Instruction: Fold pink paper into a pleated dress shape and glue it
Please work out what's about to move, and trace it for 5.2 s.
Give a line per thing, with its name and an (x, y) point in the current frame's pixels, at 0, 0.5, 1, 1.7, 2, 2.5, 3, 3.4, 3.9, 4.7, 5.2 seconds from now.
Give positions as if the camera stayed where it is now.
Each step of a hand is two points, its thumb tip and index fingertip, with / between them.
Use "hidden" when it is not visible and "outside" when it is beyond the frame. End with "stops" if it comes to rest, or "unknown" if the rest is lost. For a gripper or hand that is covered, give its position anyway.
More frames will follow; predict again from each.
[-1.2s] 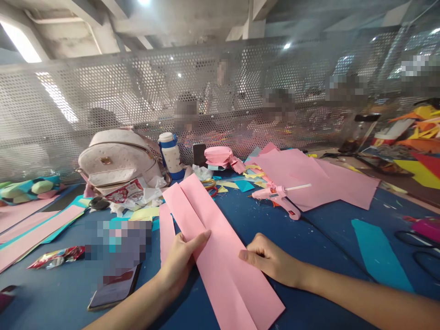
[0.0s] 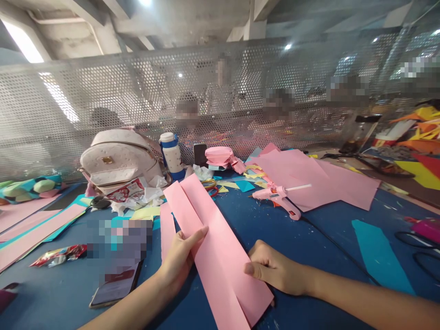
creased pink paper sheet: (217, 247) (217, 249) (221, 258) (228, 273) (228, 272) (217, 280) (213, 301) (216, 313) (227, 303) (223, 277) (230, 278)
left hand: (209, 226)/(211, 225) (209, 226)/(211, 225) (224, 241)/(224, 239) (232, 282)/(229, 259) (232, 278)/(223, 271) (227, 270)/(210, 266) (221, 288)/(200, 262) (228, 316)/(198, 298) (234, 306)/(207, 290) (201, 261)/(201, 271) (216, 260)/(219, 269)
right hand: (244, 269)/(272, 270) (245, 274)/(274, 273) (243, 269)/(270, 298) (242, 231)/(253, 262) (247, 221)/(257, 249) (248, 222)/(259, 245) (280, 246)/(289, 287) (292, 253)/(281, 263) (277, 257)/(284, 261) (271, 234)/(255, 217) (256, 250)/(250, 259)

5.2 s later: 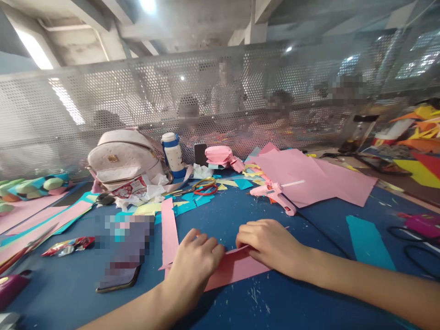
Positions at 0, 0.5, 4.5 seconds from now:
left hand: (213, 249)/(215, 258) (212, 277)/(225, 261) (229, 298)/(234, 284)
right hand: (250, 241)/(245, 249) (243, 280)/(220, 256) (279, 282)/(259, 243)

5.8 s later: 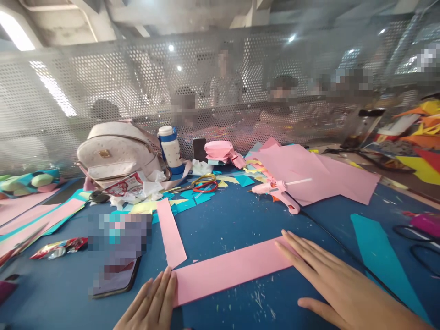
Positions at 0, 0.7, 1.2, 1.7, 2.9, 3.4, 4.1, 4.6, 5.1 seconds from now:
creased pink paper sheet: (230, 270) (223, 277) (240, 288) (244, 243) (223, 242) (226, 251) stops
left hand: (186, 324)/(182, 272) (194, 274)/(205, 273) (213, 253)/(219, 248) (197, 211)/(166, 170) (218, 222)/(223, 219) (236, 249)/(235, 230) (227, 227)/(215, 215) (225, 224)/(221, 206) (223, 225)/(223, 210)
right hand: (295, 295)/(282, 247) (270, 263)/(254, 257) (272, 272)/(265, 275) (260, 255)/(247, 240) (236, 238)/(232, 207) (234, 274)/(226, 215) (237, 259)/(238, 246) (242, 262)/(224, 262) (242, 265)/(236, 271)

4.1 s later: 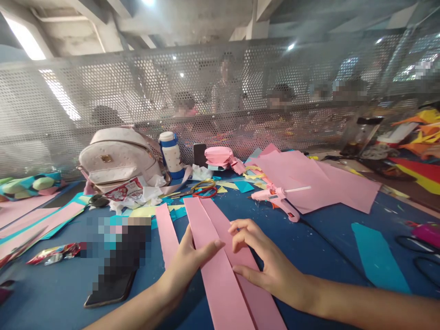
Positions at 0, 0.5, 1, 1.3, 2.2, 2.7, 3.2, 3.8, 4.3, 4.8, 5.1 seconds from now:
creased pink paper sheet: (223, 261) (225, 267) (225, 263) (220, 257) (230, 278) (215, 279) (200, 259) (204, 235) (214, 232) stops
left hand: (224, 235)/(213, 221) (223, 232)/(220, 213) (221, 233)/(221, 217) (209, 227)/(213, 236) (235, 270)/(231, 234) (218, 241)/(222, 248) (198, 214)/(196, 220) (182, 198)/(188, 192) (195, 216)/(199, 210) (196, 220)/(197, 216) (196, 222)/(197, 220)
right hand: (234, 268)/(235, 254) (239, 272)/(221, 271) (239, 275)/(234, 281) (237, 281)/(232, 283) (239, 294)/(230, 280) (239, 290)/(234, 285) (248, 290)/(247, 289) (241, 226)/(252, 197) (240, 224)/(233, 218) (241, 219)/(237, 224) (242, 220)/(236, 223)

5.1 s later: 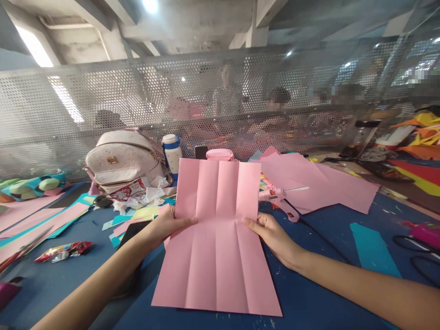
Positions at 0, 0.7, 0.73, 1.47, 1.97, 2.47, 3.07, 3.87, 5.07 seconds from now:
creased pink paper sheet: (217, 229) (217, 236) (217, 236) (217, 249) (219, 258) (215, 254) (213, 240) (229, 267) (248, 280)
left hand: (199, 220)/(199, 218) (199, 226)/(201, 221) (198, 226)/(201, 221) (194, 223)/(197, 220) (193, 224)/(189, 227) unknown
right hand: (243, 218)/(237, 222) (242, 227)/(235, 224) (242, 228)/(235, 224) (242, 226)/(237, 224) (242, 235)/(239, 237) (241, 229)/(232, 227) (242, 223)/(237, 224) (251, 244)/(261, 243) (272, 249)/(290, 249)

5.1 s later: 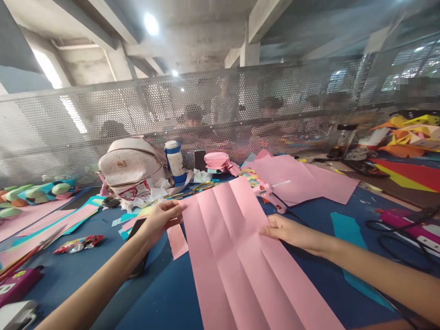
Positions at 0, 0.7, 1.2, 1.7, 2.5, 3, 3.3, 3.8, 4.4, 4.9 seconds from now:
creased pink paper sheet: (237, 252) (227, 274) (222, 277) (232, 259) (264, 206) (260, 241) (234, 270) (223, 288) (220, 274) (218, 284)
left hand: (187, 205)/(183, 210) (211, 210)/(206, 213) (217, 209)/(211, 214) (214, 205)/(210, 214) (203, 200)/(201, 205) (208, 220)/(211, 217) (216, 218)/(211, 236) (221, 225)/(207, 239) (219, 219)/(200, 231) (219, 221)/(203, 234)
right hand: (256, 228)/(273, 230) (233, 196)/(225, 188) (213, 200)/(216, 201) (233, 174)/(236, 176) (271, 138)/(273, 138) (260, 148)/(265, 149) (231, 177)/(235, 178) (218, 218)/(218, 223) (232, 191)/(233, 195) (222, 212)/(222, 215)

